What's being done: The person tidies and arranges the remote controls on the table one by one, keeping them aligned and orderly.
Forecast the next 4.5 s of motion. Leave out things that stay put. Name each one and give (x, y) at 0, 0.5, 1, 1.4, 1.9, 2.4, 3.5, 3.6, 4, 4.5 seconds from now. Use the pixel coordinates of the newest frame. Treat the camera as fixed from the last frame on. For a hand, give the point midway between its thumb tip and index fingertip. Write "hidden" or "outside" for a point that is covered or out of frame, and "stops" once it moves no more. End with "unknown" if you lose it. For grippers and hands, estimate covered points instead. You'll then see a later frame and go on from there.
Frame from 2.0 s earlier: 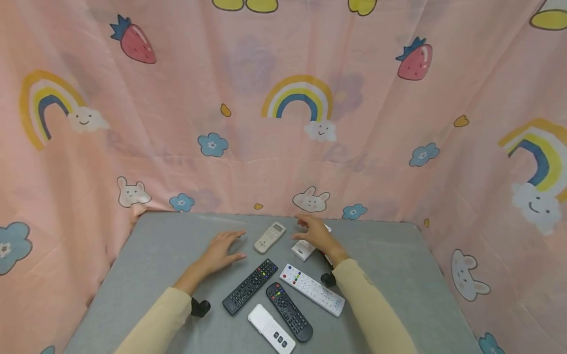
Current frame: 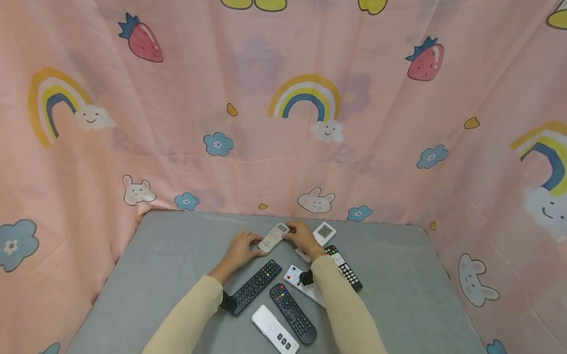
small beige remote with display: (274, 238) (272, 233) (268, 233) (258, 235) (248, 235) (238, 236) (230, 236) stops
left hand: (273, 245) (270, 240) (268, 241) (259, 242) (248, 243) (238, 247) (232, 247) stops
right hand: (292, 228) (292, 223) (291, 222) (280, 222) (268, 221) (257, 222) (247, 223) stops

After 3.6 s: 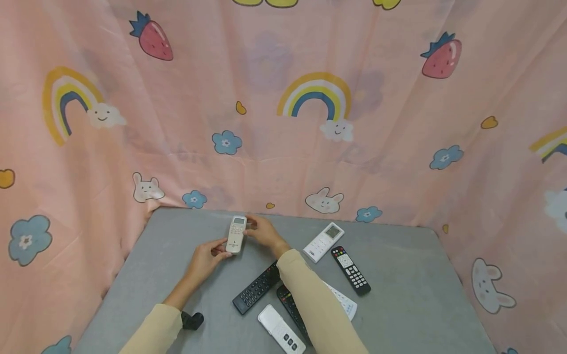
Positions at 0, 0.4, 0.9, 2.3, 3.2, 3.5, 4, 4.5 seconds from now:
left hand: (238, 246) (239, 246) (239, 244) (238, 245) (238, 246) (238, 246) (238, 243) (247, 260)
right hand: (253, 222) (253, 221) (253, 220) (251, 224) (252, 225) (253, 224) (260, 217) (278, 232)

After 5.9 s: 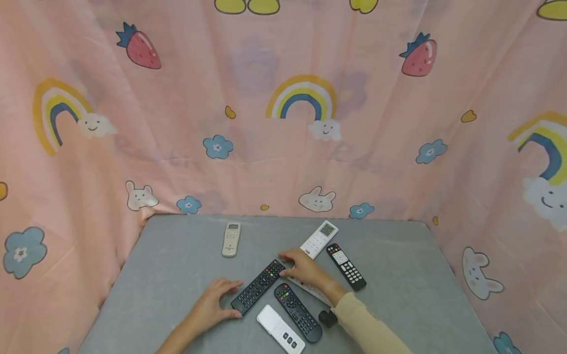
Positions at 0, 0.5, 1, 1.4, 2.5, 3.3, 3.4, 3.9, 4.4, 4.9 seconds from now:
long rectangular black remote: (259, 287) (258, 287) (258, 288) (258, 288) (262, 270) (259, 263) (259, 261) (256, 256) (255, 250) (252, 247)
left hand: (251, 297) (251, 301) (251, 302) (251, 302) (255, 289) (255, 282) (255, 281) (252, 277) (252, 272) (253, 267)
right hand: (287, 262) (287, 265) (287, 266) (287, 266) (286, 246) (283, 238) (282, 236) (278, 230) (274, 225) (269, 222)

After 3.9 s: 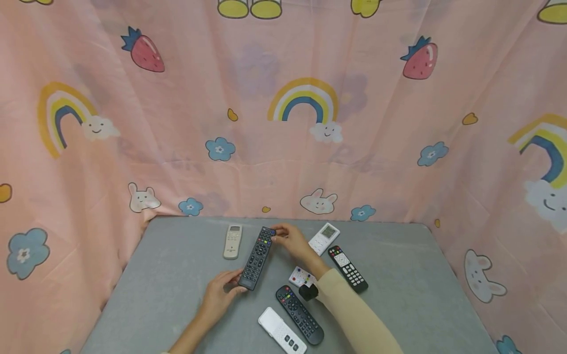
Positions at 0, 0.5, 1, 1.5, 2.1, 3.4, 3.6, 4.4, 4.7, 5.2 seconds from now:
long rectangular black remote: (258, 258) (256, 252) (253, 249) stops
left hand: (254, 279) (254, 274) (254, 269) (254, 267) (254, 265) (254, 265) (253, 265) (253, 266) (252, 267) (261, 267)
right hand: (279, 232) (275, 227) (271, 224) (269, 223) (269, 224) (267, 226) (267, 225) (269, 226) (271, 226) (286, 230)

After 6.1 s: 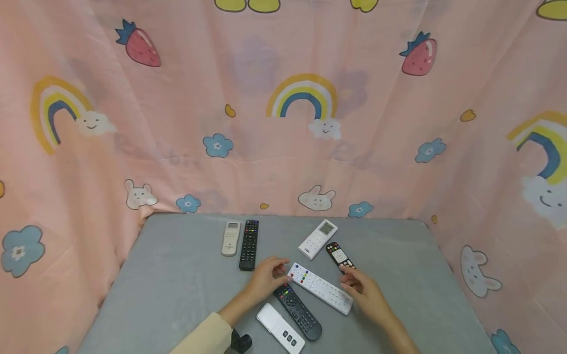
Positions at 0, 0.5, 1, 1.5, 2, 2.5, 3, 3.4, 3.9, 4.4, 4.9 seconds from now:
long white remote with colored buttons: (321, 288) (320, 288) (321, 289) (321, 288) (321, 289) (320, 282) (315, 277) (303, 270) (291, 265) (282, 257) (277, 249)
left hand: (299, 269) (300, 271) (301, 274) (301, 274) (301, 274) (301, 265) (296, 256) (289, 247) (281, 239) (276, 231) (276, 225)
right hand: (347, 274) (355, 289) (354, 297) (353, 300) (353, 302) (351, 298) (344, 292) (329, 287) (313, 282) (301, 273) (293, 266)

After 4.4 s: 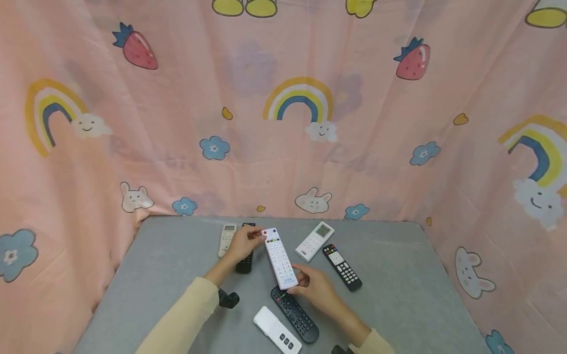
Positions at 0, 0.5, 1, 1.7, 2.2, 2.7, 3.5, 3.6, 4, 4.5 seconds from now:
long white remote with colored buttons: (279, 259) (274, 252) (271, 249) (266, 248) stops
left hand: (273, 233) (273, 228) (273, 224) (270, 224) (270, 223) (270, 224) (270, 225) (270, 225) (270, 225) (274, 221)
right hand: (298, 275) (290, 268) (285, 264) (280, 264) stops

